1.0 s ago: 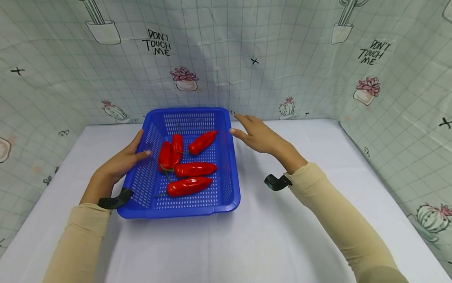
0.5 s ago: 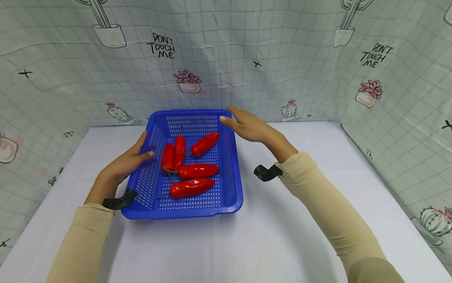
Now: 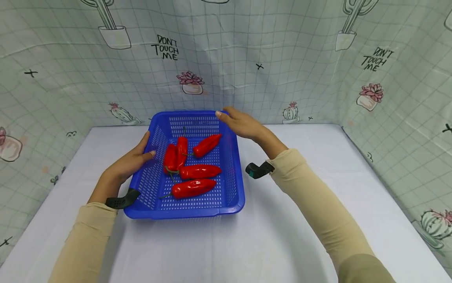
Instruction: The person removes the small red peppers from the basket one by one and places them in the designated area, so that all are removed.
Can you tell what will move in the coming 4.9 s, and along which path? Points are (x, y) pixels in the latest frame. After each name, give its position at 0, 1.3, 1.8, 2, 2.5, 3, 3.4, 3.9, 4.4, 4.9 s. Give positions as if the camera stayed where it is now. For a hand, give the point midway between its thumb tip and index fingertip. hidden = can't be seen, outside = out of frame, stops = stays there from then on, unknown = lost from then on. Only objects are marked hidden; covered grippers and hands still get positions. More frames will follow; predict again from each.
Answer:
small red pepper: (206, 145) (206, 145) (206, 145) (206, 145) (202, 151) (204, 153) (206, 153) (207, 154) (201, 155) (197, 158)
right hand: (220, 113) (212, 125) (212, 127) (210, 130) (203, 142) (199, 144) (197, 145) (201, 146) (202, 148) (204, 153)

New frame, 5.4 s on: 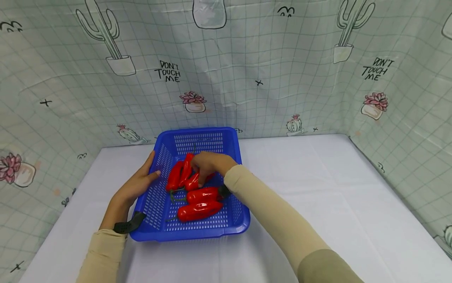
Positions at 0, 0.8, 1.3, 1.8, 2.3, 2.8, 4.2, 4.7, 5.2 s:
small red pepper: (196, 180) (196, 169) (198, 163) (196, 159) (200, 155) (206, 146) (242, 133) (253, 136) (257, 147)
right hand: (201, 180) (185, 164) (187, 155) (190, 152) (195, 147) (202, 138) (238, 124) (250, 126) (254, 138)

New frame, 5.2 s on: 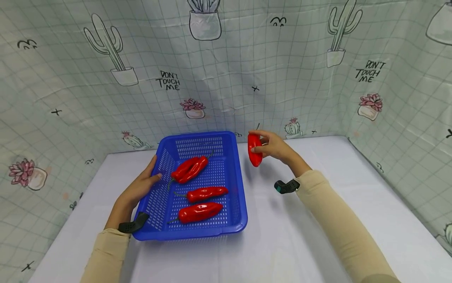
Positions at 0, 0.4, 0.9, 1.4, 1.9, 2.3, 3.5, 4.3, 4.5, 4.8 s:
small red pepper: (255, 149) (256, 163) (258, 171) (259, 173) (260, 172) (258, 172) (254, 171) stops
right hand: (252, 141) (252, 154) (254, 162) (255, 163) (258, 160) (260, 161) (268, 135) (255, 116) (251, 119) (244, 120)

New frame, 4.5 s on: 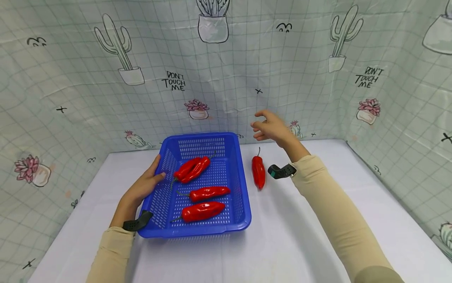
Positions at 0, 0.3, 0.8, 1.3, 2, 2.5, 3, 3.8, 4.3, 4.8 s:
right hand: (254, 120) (248, 122) (230, 125) (216, 134) (207, 143) (210, 151) (205, 155) (203, 161) (200, 162) (199, 163)

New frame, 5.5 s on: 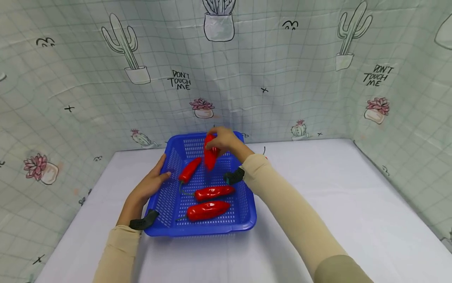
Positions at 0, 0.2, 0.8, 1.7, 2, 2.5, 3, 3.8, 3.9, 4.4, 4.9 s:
small red pepper: (210, 153) (218, 148) (224, 147) (243, 143) (253, 141) (266, 144) (275, 155) (277, 169) stops
right hand: (209, 142) (216, 138) (220, 135) (241, 133) (251, 132) (264, 135) (273, 145) (274, 159) stops

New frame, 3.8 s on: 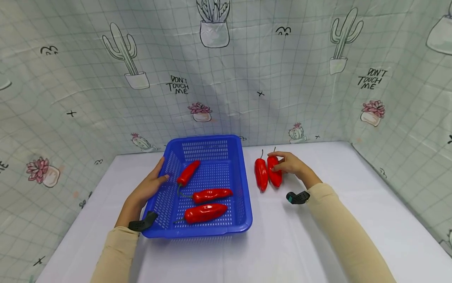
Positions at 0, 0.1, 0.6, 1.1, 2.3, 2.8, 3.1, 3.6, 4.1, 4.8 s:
right hand: (271, 162) (271, 163) (269, 165) (269, 163) (275, 162) (275, 164) (278, 160) (281, 150) (278, 137) (259, 129)

